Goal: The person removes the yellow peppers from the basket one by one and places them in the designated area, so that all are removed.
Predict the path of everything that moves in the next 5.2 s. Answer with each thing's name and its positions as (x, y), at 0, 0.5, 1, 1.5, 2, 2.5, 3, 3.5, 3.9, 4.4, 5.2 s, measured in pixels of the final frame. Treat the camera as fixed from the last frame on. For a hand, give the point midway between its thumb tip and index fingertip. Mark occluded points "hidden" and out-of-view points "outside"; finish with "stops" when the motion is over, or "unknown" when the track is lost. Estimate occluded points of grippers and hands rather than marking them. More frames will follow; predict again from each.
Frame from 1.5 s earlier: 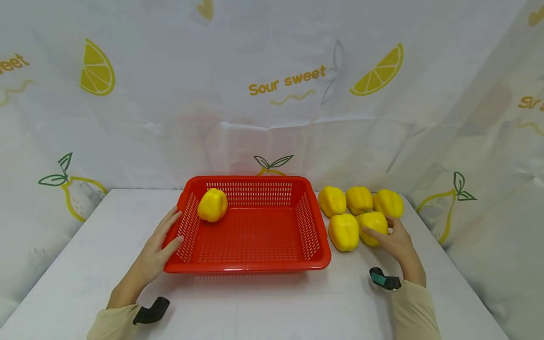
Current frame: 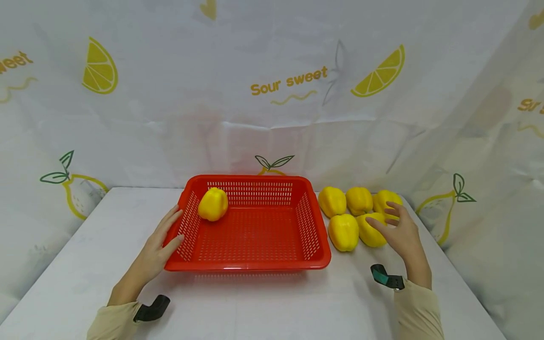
right hand: (386, 209) (379, 208) (371, 205) (354, 201) (333, 191) (311, 185) (290, 185) (269, 187) (257, 191) (244, 199) (226, 205)

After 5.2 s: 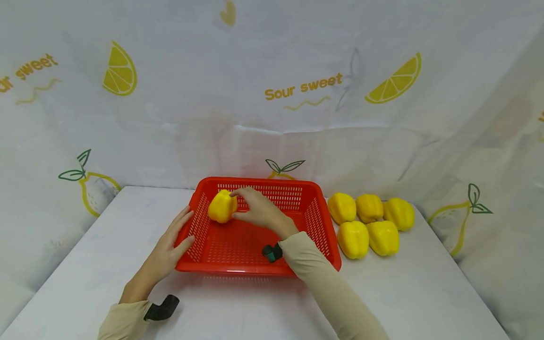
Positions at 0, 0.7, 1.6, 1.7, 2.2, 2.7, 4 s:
yellow bell pepper: (222, 207) (222, 207) (225, 206) (226, 207) (231, 209) (239, 214) (243, 222)
right hand: (237, 207) (229, 207) (239, 203) (240, 202) (241, 206) (241, 213) (238, 222)

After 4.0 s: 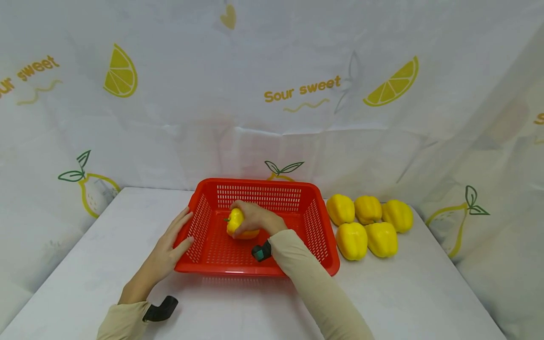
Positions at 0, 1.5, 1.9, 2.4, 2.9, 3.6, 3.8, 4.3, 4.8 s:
yellow bell pepper: (242, 223) (245, 204) (254, 202) (271, 201) (283, 208) (305, 214) (312, 215) (330, 217) (348, 216)
right hand: (237, 223) (245, 206) (254, 202) (272, 200) (284, 207) (305, 213) (314, 213) (333, 215) (355, 213)

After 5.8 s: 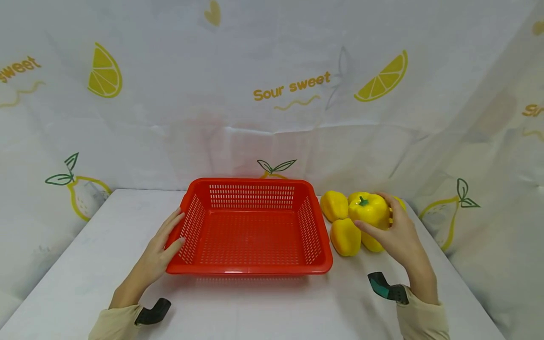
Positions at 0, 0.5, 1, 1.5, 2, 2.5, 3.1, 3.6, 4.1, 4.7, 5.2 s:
yellow bell pepper: (369, 212) (389, 213) (399, 217) (407, 220) (412, 226) (412, 235) (409, 240) stops
right hand: (376, 206) (396, 207) (407, 209) (417, 212) (423, 217) (423, 224) (421, 226) (419, 227) (419, 227) stops

